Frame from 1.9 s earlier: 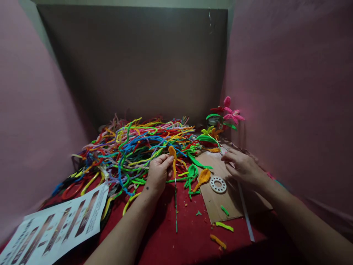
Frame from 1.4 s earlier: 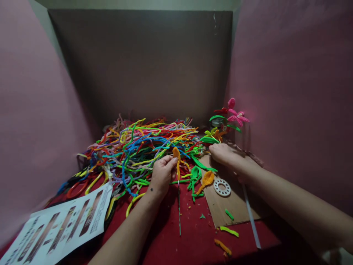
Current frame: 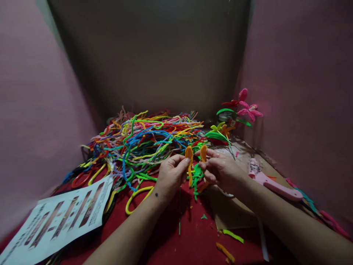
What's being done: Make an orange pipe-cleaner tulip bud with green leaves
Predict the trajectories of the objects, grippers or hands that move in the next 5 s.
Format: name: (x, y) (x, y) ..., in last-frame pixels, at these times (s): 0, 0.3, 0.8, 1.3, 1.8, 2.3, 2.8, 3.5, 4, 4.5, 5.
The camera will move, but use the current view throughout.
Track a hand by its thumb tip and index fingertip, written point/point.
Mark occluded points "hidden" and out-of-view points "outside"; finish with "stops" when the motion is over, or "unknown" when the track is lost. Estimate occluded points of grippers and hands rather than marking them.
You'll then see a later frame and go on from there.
orange pipe-cleaner petal: (189, 153) (190, 155) (193, 158) (193, 158) (194, 158) (193, 157) (193, 157) (193, 157) (192, 156) (192, 156) (191, 160)
orange pipe-cleaner petal: (204, 153) (200, 153) (200, 157) (200, 158) (199, 158) (198, 157) (198, 157) (197, 157) (196, 157) (197, 157) (195, 162)
left hand: (192, 159)/(191, 165) (194, 160)/(192, 167) (195, 164)/(191, 168) (195, 164)/(191, 167) (195, 164)/(192, 168) (195, 164)/(192, 168) (197, 164)/(193, 168) (197, 162)/(194, 166) (196, 162)/(193, 165) (196, 160)/(190, 159) (190, 161)/(189, 155)
right hand: (203, 165)/(200, 155) (201, 156)/(202, 162) (202, 162)/(203, 166) (201, 164)/(203, 166) (201, 164)/(202, 167) (200, 163)/(201, 167) (200, 163)/(201, 167) (199, 162)/(200, 167) (196, 166)/(192, 171) (198, 167)/(201, 177) (199, 168)/(195, 178)

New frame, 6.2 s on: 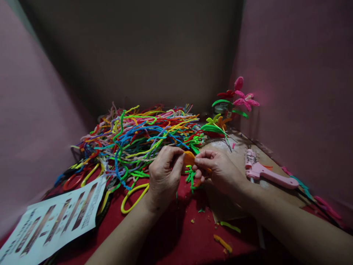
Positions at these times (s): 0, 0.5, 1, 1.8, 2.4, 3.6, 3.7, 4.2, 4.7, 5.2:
orange pipe-cleaner petal: (188, 158) (189, 157) (191, 155) (198, 155) (198, 152) (199, 160) (199, 160) (199, 158) (198, 150) (203, 142)
orange pipe-cleaner petal: (189, 158) (190, 158) (193, 156) (199, 154) (199, 151) (201, 159) (201, 159) (201, 158) (199, 151) (204, 142)
thin green stem wire: (176, 202) (177, 199) (178, 198) (180, 207) (180, 203) hidden hidden hidden (182, 195) (179, 194)
left hand: (183, 157)/(184, 157) (184, 157)/(184, 157) (184, 160)/(186, 160) (186, 166)/(191, 160) (186, 163)/(188, 156) (192, 170)/(196, 165) (189, 170)/(195, 164) (192, 169)/(196, 164) (186, 158)/(180, 149) (185, 156)/(184, 162)
right hand: (194, 160)/(197, 161) (194, 159)/(200, 161) (199, 156)/(201, 158) (209, 157)/(209, 156) (209, 155)/(209, 155) (212, 159)/(211, 161) (212, 159)/(211, 162) (212, 159)/(210, 161) (205, 156)/(208, 154) (208, 150)/(212, 147)

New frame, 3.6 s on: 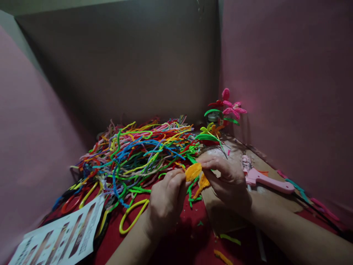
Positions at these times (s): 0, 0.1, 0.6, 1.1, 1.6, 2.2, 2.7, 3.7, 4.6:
orange pipe-cleaner petal: (192, 172) (192, 172) (192, 171) (192, 162) (196, 153) (207, 143) (208, 144) (196, 154) (196, 154)
orange pipe-cleaner petal: (194, 172) (194, 171) (194, 170) (193, 163) (197, 153) (208, 143) (209, 144) (198, 154) (198, 154)
thin green stem wire: hidden hidden hidden (176, 211) (176, 209) (177, 221) (177, 223) hidden hidden
left hand: (186, 183)/(189, 178) (183, 184)/(188, 177) (186, 182)/(189, 177) (179, 172)/(173, 164) (180, 169)/(179, 174) (188, 175)/(188, 180) (188, 172)/(185, 180) (201, 161)/(197, 166) (199, 162)/(195, 166)
right hand: (205, 170)/(203, 172) (205, 171)/(203, 173) (205, 170)/(202, 172) (198, 167)/(201, 165) (201, 161)/(205, 158) (208, 154)/(211, 148) (205, 156)/(208, 151) (200, 161)/(201, 163) (201, 164)/(202, 165)

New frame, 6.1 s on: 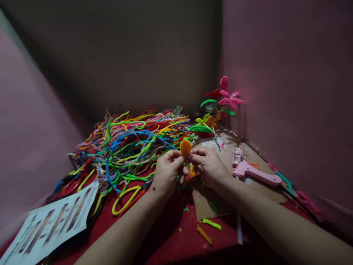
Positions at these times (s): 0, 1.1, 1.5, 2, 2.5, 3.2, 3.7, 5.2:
orange pipe-cleaner petal: (185, 147) (190, 151) (190, 151) (189, 152) (189, 153) (189, 155) (180, 147) (162, 142)
orange pipe-cleaner petal: (187, 147) (191, 152) (191, 152) (190, 153) (190, 154) (190, 156) (181, 147) (163, 141)
pink hot glue gun: (246, 170) (246, 170) (246, 170) (246, 170) (246, 170) (246, 170) (243, 168) (191, 144)
left hand: (189, 155)/(185, 158) (186, 159)/(185, 160) (185, 158)/(185, 160) (187, 159)/(188, 161) (186, 161)/(187, 163) (186, 164)/(187, 168) (180, 156)/(180, 159) (165, 150)/(164, 152)
right hand: (186, 154)/(190, 157) (196, 147)/(194, 146) (197, 148)/(193, 147) (197, 147)/(194, 148) (196, 148)/(193, 148) (194, 149)/(192, 149) (251, 170)/(241, 152) (192, 154)/(192, 156)

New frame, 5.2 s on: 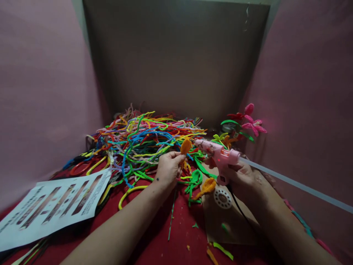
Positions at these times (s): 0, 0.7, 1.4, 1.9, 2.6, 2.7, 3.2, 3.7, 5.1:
pink hot glue gun: (221, 156) (219, 158) (218, 159) (215, 161) (217, 160) (217, 160) (214, 163) (215, 163) (212, 165)
right hand: (220, 166)/(216, 168) (218, 168)/(214, 167) (217, 171)/(216, 171) (214, 173)/(211, 172) (216, 171)/(213, 169) (215, 172)/(214, 172) (213, 175)/(214, 179) (214, 173)/(217, 178) (211, 179)/(209, 177)

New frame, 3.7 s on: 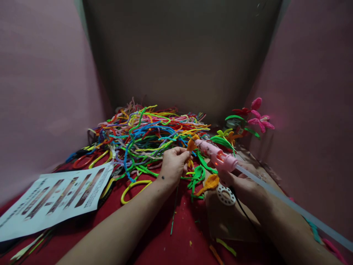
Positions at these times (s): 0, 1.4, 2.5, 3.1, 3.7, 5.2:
right hand: (219, 170)/(222, 175) (215, 176)/(214, 173) (215, 176)/(213, 173) (216, 175)/(218, 178) (215, 176)/(215, 177) (215, 175)/(214, 175)

